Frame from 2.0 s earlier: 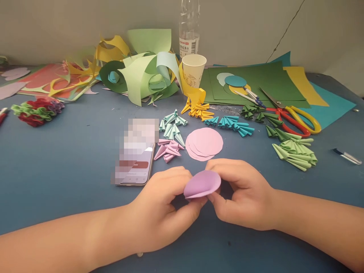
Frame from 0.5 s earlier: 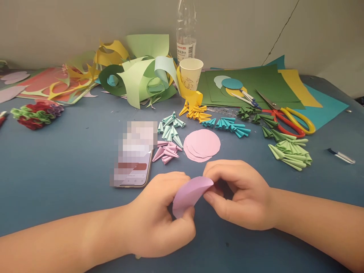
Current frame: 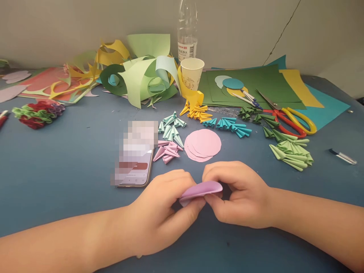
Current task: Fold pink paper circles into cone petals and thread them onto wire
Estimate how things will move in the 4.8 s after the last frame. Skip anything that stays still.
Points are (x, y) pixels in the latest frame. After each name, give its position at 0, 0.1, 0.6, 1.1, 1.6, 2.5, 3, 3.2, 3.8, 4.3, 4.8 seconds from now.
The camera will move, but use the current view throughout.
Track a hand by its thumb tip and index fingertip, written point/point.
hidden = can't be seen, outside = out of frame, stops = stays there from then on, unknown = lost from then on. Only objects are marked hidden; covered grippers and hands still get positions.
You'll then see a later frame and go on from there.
pink paper circle: (201, 190) (201, 191) (193, 198) (191, 192) (194, 175) (204, 178) (205, 177) (205, 177) (196, 168) (197, 176) (196, 175)
left hand: (194, 200)/(195, 210) (195, 198)/(197, 209) (191, 208)/(177, 213) (197, 198)/(202, 207) (195, 183)/(193, 197) (197, 184)/(200, 199) (197, 186)/(198, 203) (197, 183)/(198, 202) (191, 172)/(194, 193) (187, 167)/(186, 202) (186, 163)/(183, 198)
right hand: (208, 199)/(213, 204) (209, 195)/(214, 201) (212, 177)/(218, 181) (200, 194)/(206, 200) (201, 181)/(209, 188) (199, 189)/(206, 196) (202, 190)/(233, 192) (202, 187)/(235, 188) (210, 159)/(224, 188) (203, 195)/(198, 168) (201, 193)/(200, 164)

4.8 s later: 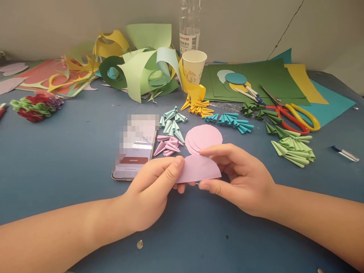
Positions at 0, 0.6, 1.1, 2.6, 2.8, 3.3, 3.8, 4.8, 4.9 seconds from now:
pink paper circle: (197, 168) (189, 245) (194, 259) (159, 149) (148, 135) (158, 132) (175, 146) (163, 147) (162, 148)
left hand: (187, 157)/(184, 192) (190, 169)/(193, 196) (186, 162)/(191, 190) (165, 135)/(153, 123) (153, 121)/(138, 117) (165, 133)/(160, 129) (181, 149)/(183, 148) (184, 148)/(187, 136) (182, 148)/(191, 148)
right hand: (201, 187)/(200, 158) (207, 174)/(212, 190) (196, 264)/(179, 232) (178, 119)/(188, 119) (168, 140)/(184, 129) (175, 145)/(183, 127) (193, 129)/(190, 152) (173, 153)/(173, 166) (172, 153)/(174, 168)

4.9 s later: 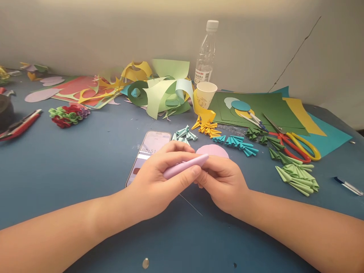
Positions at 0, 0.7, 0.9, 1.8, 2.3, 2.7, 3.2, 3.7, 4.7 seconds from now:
pink paper circle: (187, 165) (188, 161) (188, 163) (187, 164) (187, 164) (188, 163) (188, 164) (192, 172) (194, 163)
left hand: (203, 167)/(208, 167) (199, 166)/(196, 159) (200, 167)/(197, 161) (199, 172)/(194, 161) (199, 169)/(191, 171) (199, 169)/(189, 172) (198, 171)/(193, 176) (195, 178)/(197, 183) (192, 159)/(193, 164)
right hand: (192, 170)/(192, 183) (208, 155)/(200, 171) (199, 160)/(196, 165) (195, 162)/(195, 161) (197, 159)/(198, 163) (198, 158)/(199, 163) (195, 165)/(198, 167) (193, 173)/(195, 174) (197, 163)/(199, 167)

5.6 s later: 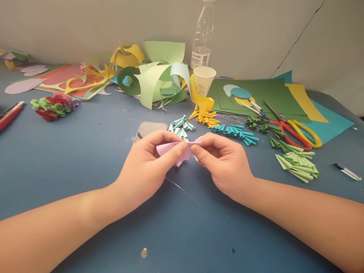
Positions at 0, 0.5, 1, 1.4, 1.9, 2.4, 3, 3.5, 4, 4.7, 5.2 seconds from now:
pink paper circle: (181, 150) (181, 155) (179, 155) (179, 155) (195, 135) (197, 136) (196, 137) (193, 139) (195, 137) (194, 151) (199, 153)
left hand: (190, 143)/(184, 149) (193, 151)/(189, 154) (189, 147)/(184, 154) (191, 150)/(184, 154) (197, 152)/(193, 146) (194, 152)/(194, 156) (199, 156)/(200, 161) (199, 154)/(201, 160) (196, 150)/(190, 168) (201, 160)/(189, 142) (202, 153)/(191, 163)
right hand: (191, 147)/(195, 153) (193, 151)/(194, 155) (195, 149)/(197, 156) (202, 143)/(205, 153) (192, 157)/(193, 163) (192, 157)/(199, 165) (194, 150)/(200, 158) (210, 128)/(214, 134) (210, 135)/(202, 120) (203, 137)/(207, 145) (207, 136)/(207, 147)

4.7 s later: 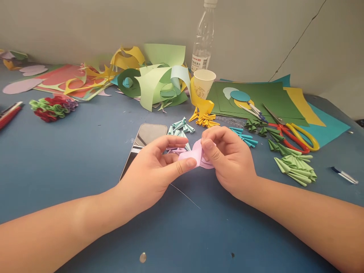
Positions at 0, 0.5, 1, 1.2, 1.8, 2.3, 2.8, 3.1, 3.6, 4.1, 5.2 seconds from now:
pink paper circle: (194, 155) (199, 157) (192, 157) (193, 162) (188, 148) (184, 147) (188, 141) (186, 143) (188, 148) (189, 144) (189, 147)
left hand: (202, 164)/(189, 146) (203, 158)/(191, 167) (201, 164)/(182, 156) (203, 172)/(188, 154) (194, 155)/(191, 143) (190, 150)/(180, 129) (189, 148)/(172, 134) (193, 151)/(187, 157) (194, 153)/(190, 162) (184, 145)/(188, 163) (192, 150)/(185, 161)
right hand: (204, 141)/(207, 149) (208, 141)/(207, 151) (204, 143)/(207, 150) (201, 141)/(207, 147) (190, 163)/(198, 142) (190, 159)/(187, 149) (194, 153)/(191, 158) (193, 155)/(187, 161) (194, 157)/(191, 169) (185, 163)/(193, 143) (196, 156)/(193, 141)

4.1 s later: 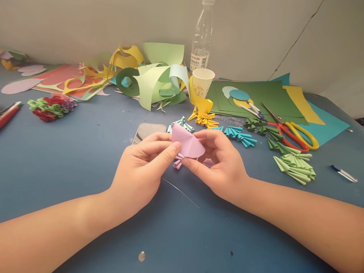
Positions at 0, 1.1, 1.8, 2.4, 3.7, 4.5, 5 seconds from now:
left hand: (181, 144)/(185, 162) (190, 149)/(183, 160) (187, 152)/(177, 160) (185, 151)/(176, 160) (190, 152)/(184, 153) (189, 152)/(183, 153) (189, 149)/(181, 152)
right hand: (183, 162)/(191, 142) (194, 155)/(191, 139) (189, 156)/(194, 143) (191, 152)/(193, 145) stops

